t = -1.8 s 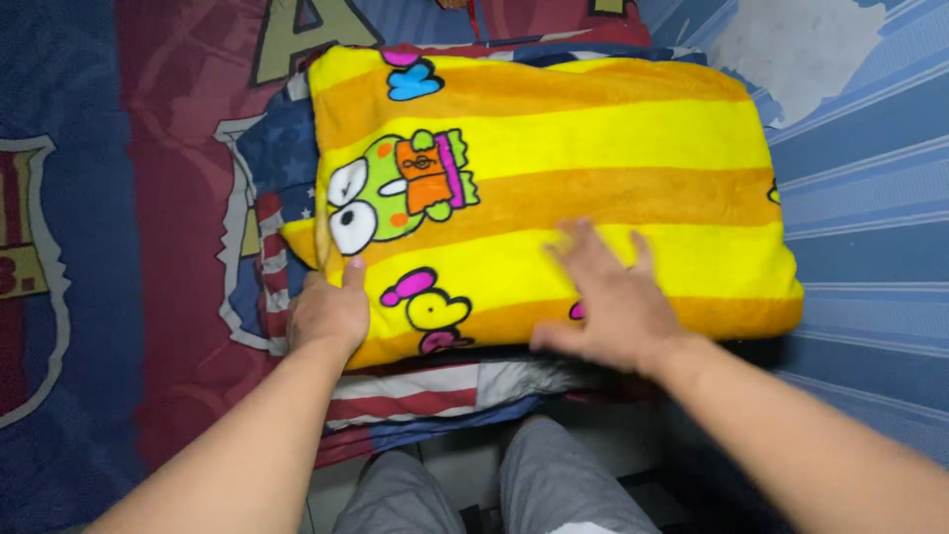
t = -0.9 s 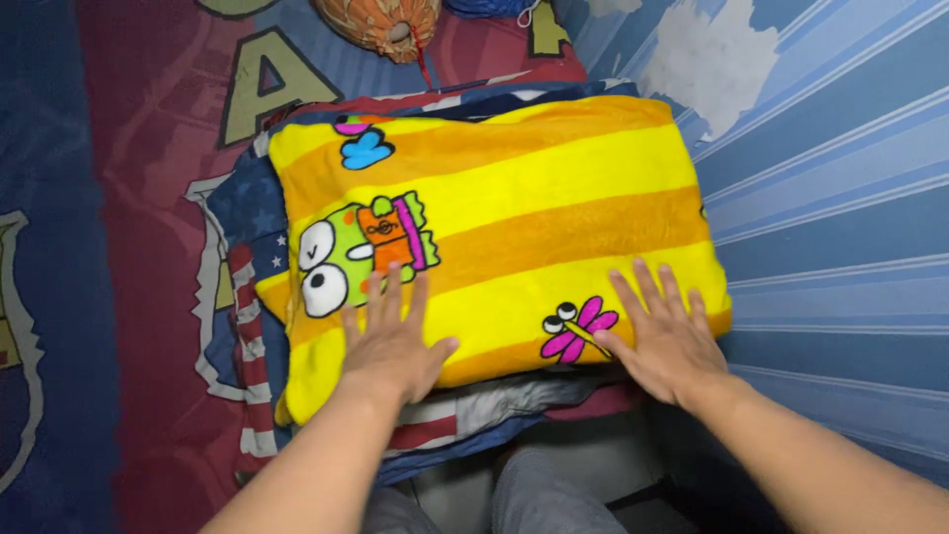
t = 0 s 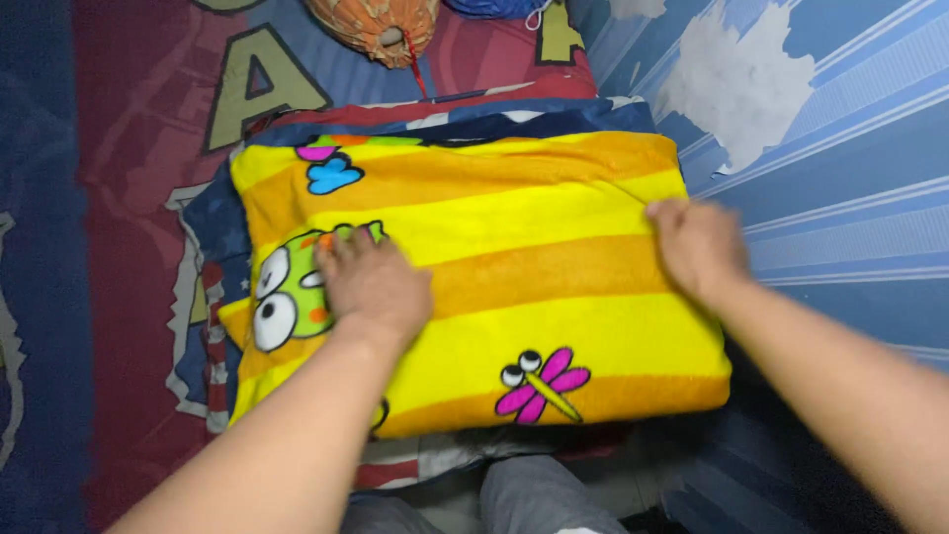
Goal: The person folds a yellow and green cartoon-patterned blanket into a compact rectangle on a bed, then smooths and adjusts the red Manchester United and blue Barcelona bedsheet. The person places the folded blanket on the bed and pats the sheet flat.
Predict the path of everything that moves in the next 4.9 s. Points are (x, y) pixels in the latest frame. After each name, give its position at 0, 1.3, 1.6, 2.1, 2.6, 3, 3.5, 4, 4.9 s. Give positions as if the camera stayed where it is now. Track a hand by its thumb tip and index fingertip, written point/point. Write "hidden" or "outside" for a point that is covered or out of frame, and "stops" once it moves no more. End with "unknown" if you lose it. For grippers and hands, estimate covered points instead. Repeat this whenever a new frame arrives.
yellow striped cartoon blanket: (482, 282) (466, 281) (465, 288) (458, 294) (454, 287) (437, 281) (383, 291) (348, 313) (369, 298)
left hand: (426, 284)/(382, 238) (384, 174)/(385, 129) (327, 180)/(323, 164) (405, 250)/(390, 205) (338, 236)/(288, 183) (266, 287)/(232, 312) (216, 333)/(171, 329) (275, 379)/(231, 342) (193, 374)/(150, 370)
right hand: (654, 211)/(651, 211) (542, 148)/(532, 126) (553, 105)/(549, 117) (457, 201)/(462, 167) (461, 201)/(489, 143) (334, 298)/(307, 238) (277, 278)/(252, 265) (223, 255)/(214, 256) (235, 274)/(225, 238)

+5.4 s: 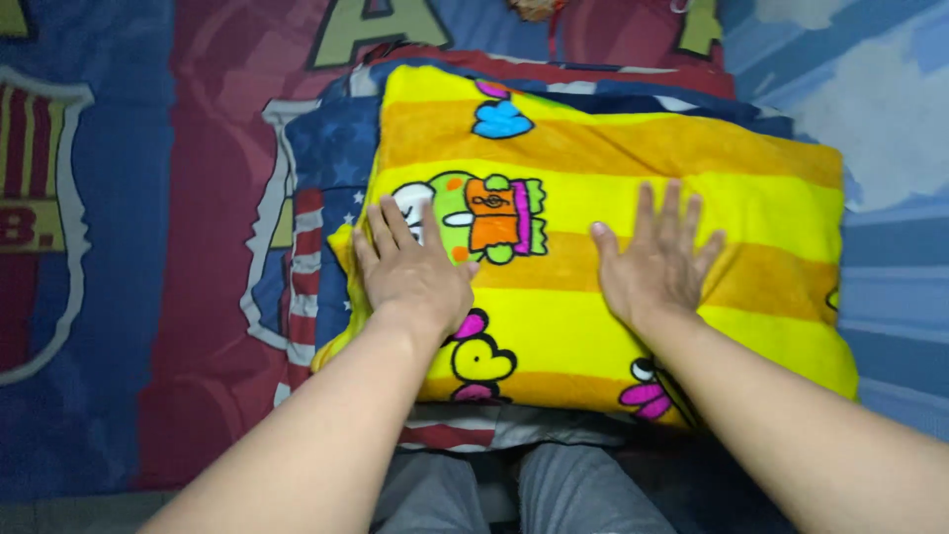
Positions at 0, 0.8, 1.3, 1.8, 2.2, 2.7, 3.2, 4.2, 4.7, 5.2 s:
yellow striped cartoon blanket: (593, 252) (659, 295) (680, 277) (655, 259) (619, 255) (658, 215) (661, 230) (606, 267) (553, 299) (401, 358)
left hand: (475, 266)/(435, 200) (469, 336)/(493, 274) (545, 372)/(581, 258) (559, 174)/(551, 169) (480, 150)/(477, 139) (581, 188)/(593, 154) (557, 181)/(522, 101) (388, 276)/(367, 260) (305, 360)/(281, 331) outside
right hand: (592, 233)/(643, 184) (708, 387)/(685, 325) (755, 319)/(760, 279) (787, 195)/(766, 187) (761, 157)/(744, 163) (656, 174)/(678, 133) (696, 197)/(764, 144) (607, 348)/(569, 301) (497, 372)/(500, 305) (181, 406)/(162, 309)

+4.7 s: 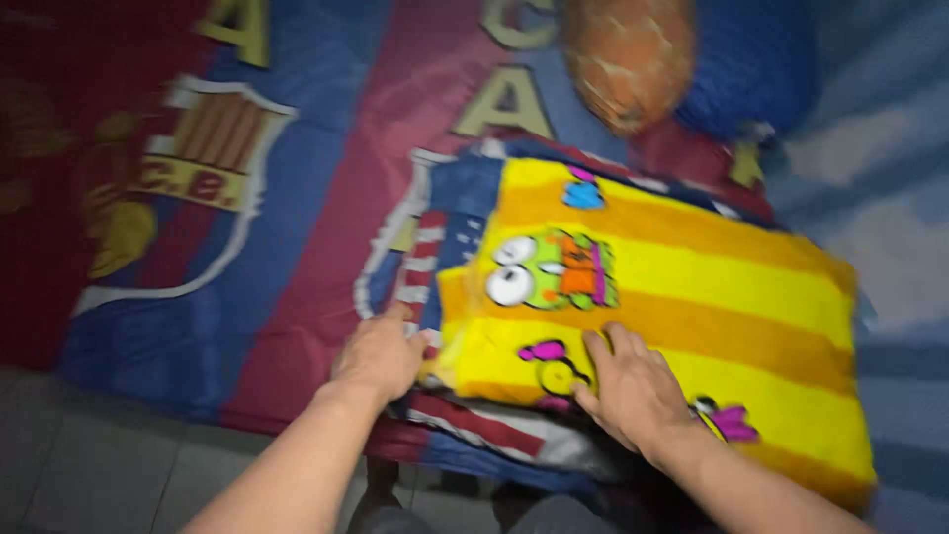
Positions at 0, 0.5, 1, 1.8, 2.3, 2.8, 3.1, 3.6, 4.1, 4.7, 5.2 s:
yellow striped cartoon blanket: (660, 314) (183, 398) stops
left hand: (425, 334)/(406, 310) (147, 298)/(124, 256) outside outside outside outside unknown
right hand: (576, 388)/(587, 333) (340, 337)/(353, 260) (113, 309)/(114, 211) outside outside outside outside outside outside outside outside

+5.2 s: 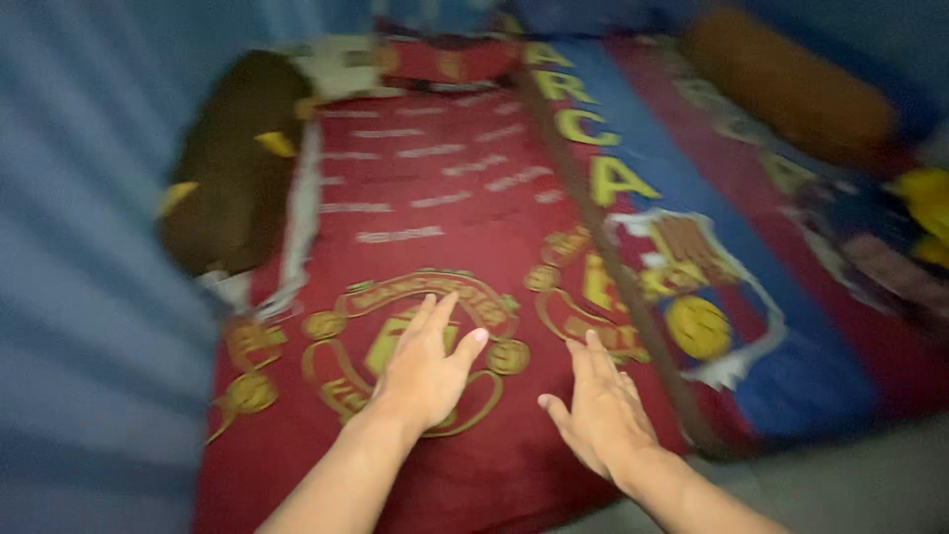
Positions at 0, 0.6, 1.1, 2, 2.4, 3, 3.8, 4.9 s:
blue and maroon Barcelona bedsheet: (704, 200) (704, 200) (704, 200) (737, 292) (735, 316) (753, 299) (698, 203) (698, 203)
left hand: (480, 336)/(448, 292) (761, 393)/(722, 338) (892, 387)/(843, 339) (759, 400)/(762, 400) (763, 430)/(757, 438) (758, 418)/(764, 409) (709, 448)/(690, 398) (651, 371)/(627, 324)
right hand: (546, 400)/(577, 334) (792, 477)/(843, 431) (923, 446)/outside (856, 442)/(827, 417) (817, 467)/(819, 476) (832, 470)/(815, 450) (755, 488)/(730, 439) (695, 407)/(678, 349)

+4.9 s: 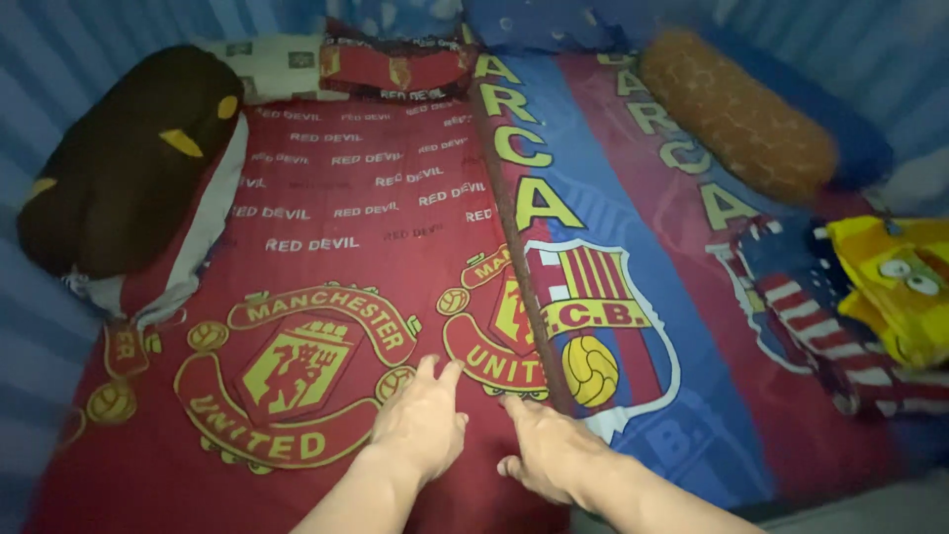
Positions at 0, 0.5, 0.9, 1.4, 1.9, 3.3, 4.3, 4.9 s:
red Manchester United bedsheet: (326, 297) (326, 297) (326, 297) (326, 297) (326, 297) (152, 488) (172, 464) (172, 467)
left hand: (460, 421)/(451, 361) (455, 451)/(433, 393) (375, 506)/(354, 440) outside outside outside outside outside
right hand: (505, 468)/(512, 395) (504, 469)/(493, 399) (455, 502)/(447, 427) outside outside/(176, 530) outside outside outside

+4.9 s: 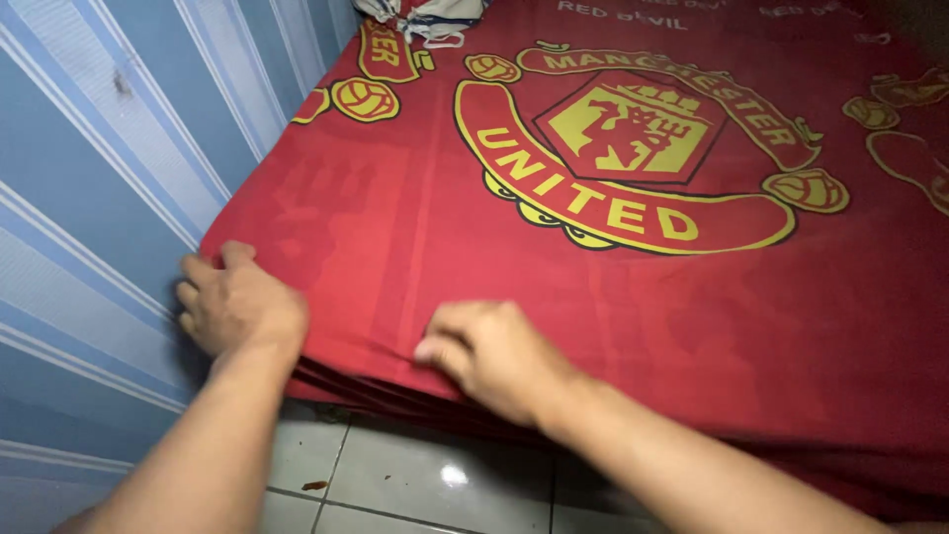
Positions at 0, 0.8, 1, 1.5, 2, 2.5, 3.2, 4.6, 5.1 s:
red Manchester United bedsheet: (608, 178) (593, 196) (593, 197) (554, 207) (539, 218) (524, 235) (487, 256) (739, 309) (757, 309)
left hand: (272, 288)/(243, 249) (224, 278)/(201, 253) (202, 288)/(197, 267) (202, 316)/(191, 295) (279, 261)/(267, 249) (293, 270)/(250, 233) (537, 334)/(536, 282) (904, 456)/(913, 390) (938, 458)/(939, 401)
right hand: (420, 351)/(428, 341) (575, 209)/(588, 208) (521, 228)/(534, 226) (496, 194)/(502, 178) (381, 214)/(391, 219) (380, 234)/(385, 204) (553, 296)/(586, 261) outside outside

